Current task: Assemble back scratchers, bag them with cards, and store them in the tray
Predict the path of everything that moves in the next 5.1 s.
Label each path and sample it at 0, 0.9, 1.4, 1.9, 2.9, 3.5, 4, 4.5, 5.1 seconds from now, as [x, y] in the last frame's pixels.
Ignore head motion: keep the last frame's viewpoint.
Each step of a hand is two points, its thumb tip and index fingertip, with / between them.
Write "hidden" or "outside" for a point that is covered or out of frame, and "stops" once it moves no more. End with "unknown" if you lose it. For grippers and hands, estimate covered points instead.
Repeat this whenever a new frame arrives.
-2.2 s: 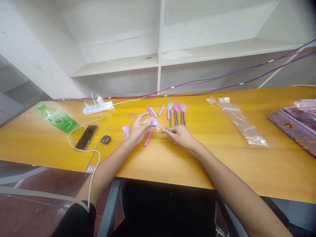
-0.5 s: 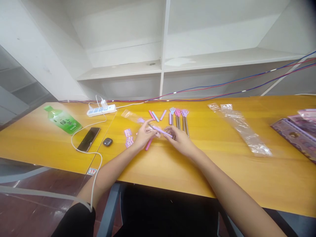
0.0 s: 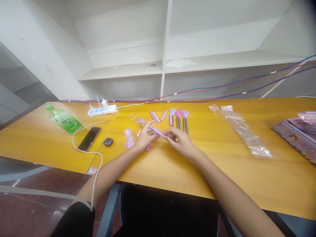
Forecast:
purple back scratcher with handle: [152, 128] [155, 129] [155, 129] [155, 128] [151, 121] [156, 119] [162, 118] [164, 117] [174, 132]
clear plastic bag: [147, 126] [152, 127] [153, 127] [152, 123] [149, 118] [154, 115] [161, 113] [164, 112] [176, 125]
left hand: [161, 134]/[156, 121] [165, 139]/[162, 126] [158, 130]/[159, 129] [163, 135]/[161, 131] [167, 140]/[160, 132] [165, 140]/[164, 129] [163, 138]/[163, 128] [163, 137]/[157, 138] [167, 149]/[162, 147]
right hand: [165, 136]/[163, 136] [164, 139]/[164, 138] [166, 140]/[163, 140] [164, 138]/[162, 139] [164, 135]/[165, 130] [163, 136]/[166, 133] [163, 137]/[168, 138] [164, 138]/[169, 138] [172, 127]/[172, 130]

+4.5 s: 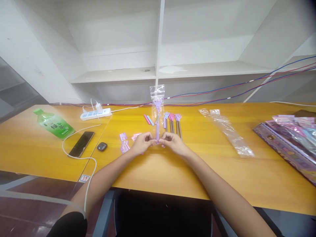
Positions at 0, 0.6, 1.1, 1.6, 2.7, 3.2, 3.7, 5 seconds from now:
purple back scratcher with handle: [158, 121] [168, 135] [158, 157] [157, 159] [155, 158] [149, 157] [151, 158] [164, 178]
clear plastic bag: [158, 116] [170, 129] [157, 154] [156, 157] [154, 156] [149, 155] [150, 156] [164, 176]
pink label card: [135, 136] [135, 136] hidden hidden hidden hidden hidden [157, 135]
left hand: [158, 141]/[152, 142] [162, 152]/[157, 150] [149, 130]/[147, 123] [147, 132]/[148, 128] [139, 124]/[140, 126] [131, 121]/[133, 122] [135, 122]/[138, 124] [145, 127]/[157, 133]
right hand: [158, 142]/[164, 142] [166, 131]/[166, 134] [154, 153]/[155, 151] [152, 156]/[153, 153] [152, 150]/[152, 152] [140, 137]/[139, 135] unknown

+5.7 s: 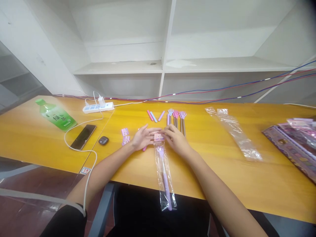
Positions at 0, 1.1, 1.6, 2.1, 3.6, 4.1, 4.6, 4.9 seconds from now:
purple back scratcher with handle: [165, 178] [165, 176] [158, 168] [156, 165] [159, 158] outside hidden hidden
clear plastic bag: [164, 174] [164, 172] [158, 165] [156, 163] [159, 155] outside hidden hidden
pink label card: [159, 137] [160, 138] [158, 133] [158, 130] [154, 127] outside hidden hidden
left hand: [148, 124]/[162, 130] [158, 134]/[163, 126] [158, 133]/[158, 129] [157, 131]/[158, 129] [151, 129]/[148, 127] [152, 135]/[150, 131] [153, 143]/[154, 139] [154, 145]/[156, 141]
right hand: [163, 134]/[158, 133] [163, 132]/[163, 124] [164, 133]/[159, 131] [165, 133]/[159, 131] [157, 155]/[160, 150] [315, 140]/outside unknown

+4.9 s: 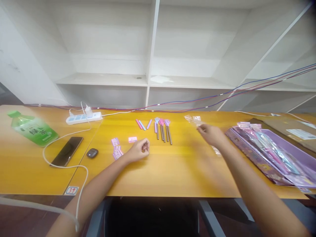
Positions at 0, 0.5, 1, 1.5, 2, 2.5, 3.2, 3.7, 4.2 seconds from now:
purple-claw telescopic back scratcher: [169, 132] [170, 132] [160, 122] [154, 126] [150, 134] [177, 129] [170, 131] [167, 132] [163, 132]
purple handle grip: [156, 128] [156, 128] [156, 128] [153, 133] [149, 138] [144, 138] stops
left hand: [145, 153]/[147, 149] [146, 155]/[148, 150] [145, 155]/[148, 151] [146, 147]/[146, 145] [150, 141]/[149, 140] [146, 138]/[150, 136] [145, 138]/[147, 136] stops
right hand: [198, 129]/[198, 131] [168, 131]/[172, 135] [161, 124]/[164, 125] [153, 132]/[154, 134] [146, 144]/[146, 145] [173, 125]/[164, 132] [172, 126]/[165, 131] [169, 127]/[163, 132] [181, 122]/[171, 126]

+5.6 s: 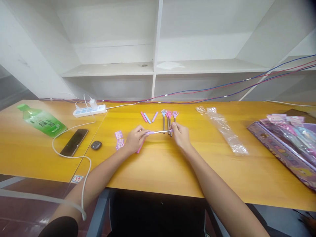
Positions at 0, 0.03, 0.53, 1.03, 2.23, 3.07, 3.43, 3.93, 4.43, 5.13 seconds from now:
purple-claw telescopic back scratcher: [160, 132] [160, 132] [160, 134] [157, 133] [176, 140] [159, 139] [157, 142] [165, 136] [179, 141] [174, 140]
purple handle grip: [147, 134] [147, 134] [149, 136] [147, 133] [114, 137] [151, 140] [149, 143] [129, 136] [115, 139] [112, 139]
left hand: [148, 134]/[151, 132] [148, 134]/[151, 132] [150, 136]/[153, 134] [150, 134]/[147, 135] [112, 140]/[110, 140] [152, 142]/[149, 142] [151, 144]/[146, 143] [130, 138]/[125, 138] [116, 140]/[111, 140] [114, 141]/[109, 141]
right hand: [173, 122]/[170, 131] [172, 122]/[169, 131] [166, 125]/[165, 134] [160, 133]/[162, 135] [237, 138]/[237, 143] [164, 135]/[165, 136] [163, 137]/[166, 139] [203, 134]/[198, 133] unknown

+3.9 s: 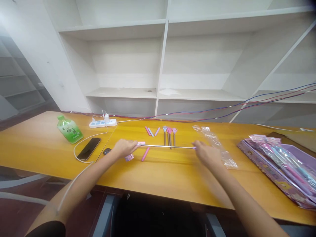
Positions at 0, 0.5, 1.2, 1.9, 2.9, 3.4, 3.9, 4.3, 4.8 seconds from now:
purple-claw telescopic back scratcher: [167, 147] [179, 151] [175, 151] [159, 154] [183, 161] [186, 160] [176, 151] [156, 141] [151, 135]
purple handle grip: [138, 145] [126, 146] [124, 146] [152, 155] [127, 153] [127, 153] [148, 152] [148, 144] [145, 141]
left hand: [138, 147]/[133, 147] [127, 147]/[123, 147] [126, 147]/[121, 148] [156, 156]/[149, 156] [130, 154]/[124, 155] [128, 156]/[125, 155] [149, 153]/[146, 154] [151, 142]/[149, 146] [147, 140]/[148, 141]

